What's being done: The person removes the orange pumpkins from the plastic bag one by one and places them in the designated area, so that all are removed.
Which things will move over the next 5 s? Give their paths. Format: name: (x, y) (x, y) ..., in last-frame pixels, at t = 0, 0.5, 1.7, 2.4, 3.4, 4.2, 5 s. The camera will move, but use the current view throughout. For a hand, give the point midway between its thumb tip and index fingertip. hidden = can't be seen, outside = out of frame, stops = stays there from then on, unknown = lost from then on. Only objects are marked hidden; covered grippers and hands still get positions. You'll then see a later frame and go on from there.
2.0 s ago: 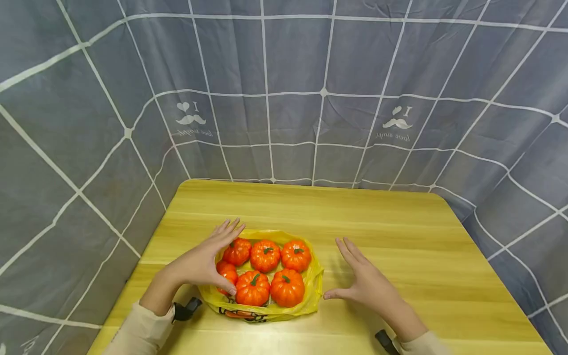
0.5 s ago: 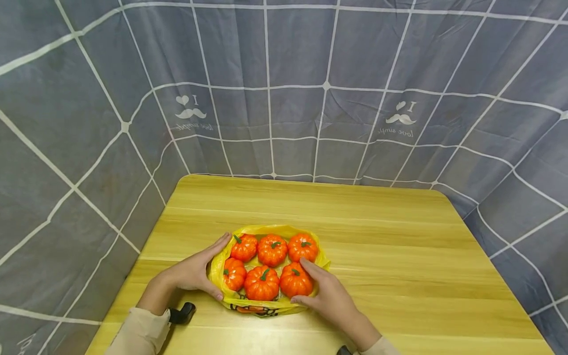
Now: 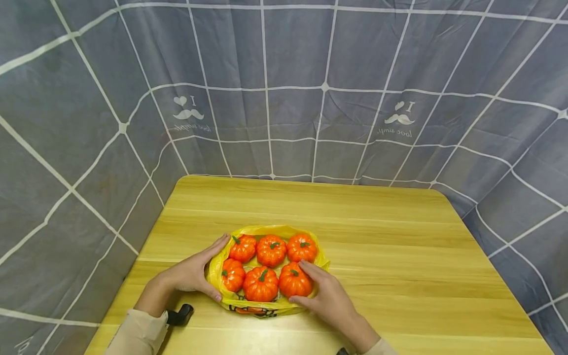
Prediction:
small orange pumpkin: (295, 281) (299, 276) (403, 239) (409, 244) stops
right hand: (291, 282) (297, 276) (403, 239) (408, 244) (340, 242) (300, 251) (308, 245)

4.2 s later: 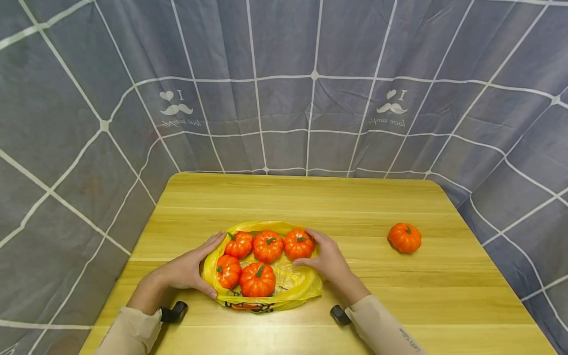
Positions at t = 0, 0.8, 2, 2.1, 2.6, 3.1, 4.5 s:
small orange pumpkin: (299, 245) (305, 238) (376, 233) stops
right hand: (296, 246) (304, 240) (376, 232) (376, 234) (374, 234) (358, 229) (262, 276)

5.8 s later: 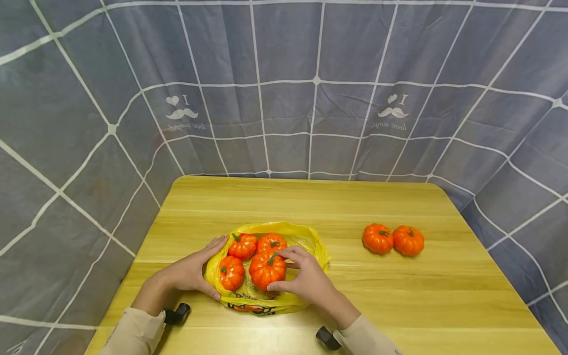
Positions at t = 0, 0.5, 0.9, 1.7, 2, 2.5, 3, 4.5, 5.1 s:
small orange pumpkin: (267, 270) (324, 226) (341, 230) (345, 235) stops
small orange pumpkin: (272, 247) (272, 247) (272, 247) (272, 247) (272, 247) (272, 247) (272, 247) (280, 249) (332, 248)
right hand: (267, 270) (323, 230) (342, 232) (341, 226) (325, 227) (286, 242) (272, 247) (278, 249) (332, 249)

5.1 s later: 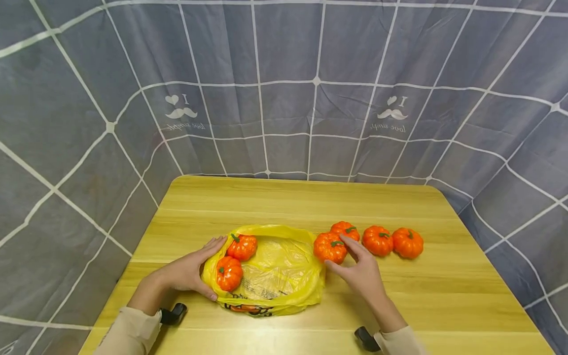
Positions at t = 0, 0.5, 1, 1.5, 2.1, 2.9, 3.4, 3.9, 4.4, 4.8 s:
small orange pumpkin: (330, 248) (380, 266) (407, 276) stops
right hand: (330, 250) (379, 265) (408, 277) (408, 273) (368, 256) (268, 268) (242, 276) (234, 279) stops

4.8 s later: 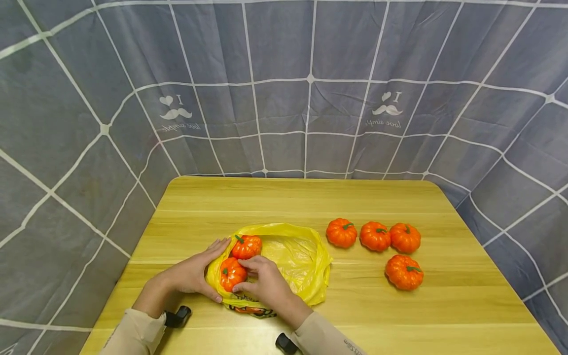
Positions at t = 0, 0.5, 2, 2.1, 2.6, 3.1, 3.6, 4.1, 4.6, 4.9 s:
small orange pumpkin: (233, 275) (233, 276) (288, 254) (304, 252) (355, 259) (364, 265) (371, 265) stops
right hand: (231, 275) (229, 279) (292, 258) (307, 258) (358, 267) (366, 271) (374, 269) (346, 261) (314, 258) (319, 258)

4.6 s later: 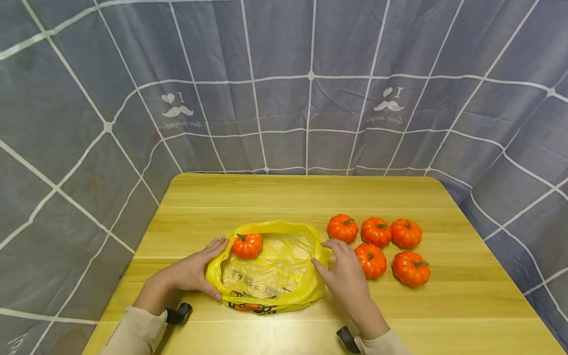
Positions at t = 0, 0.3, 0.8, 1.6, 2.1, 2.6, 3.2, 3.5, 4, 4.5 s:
small orange pumpkin: (248, 246) (248, 246) (248, 246) (248, 246) (248, 245) (248, 245) (250, 251) (260, 252) (314, 246) (337, 253)
right hand: (316, 254) (320, 253) (311, 246) (255, 247) (248, 247) (247, 245) (249, 250) (259, 252) (314, 248) (336, 254)

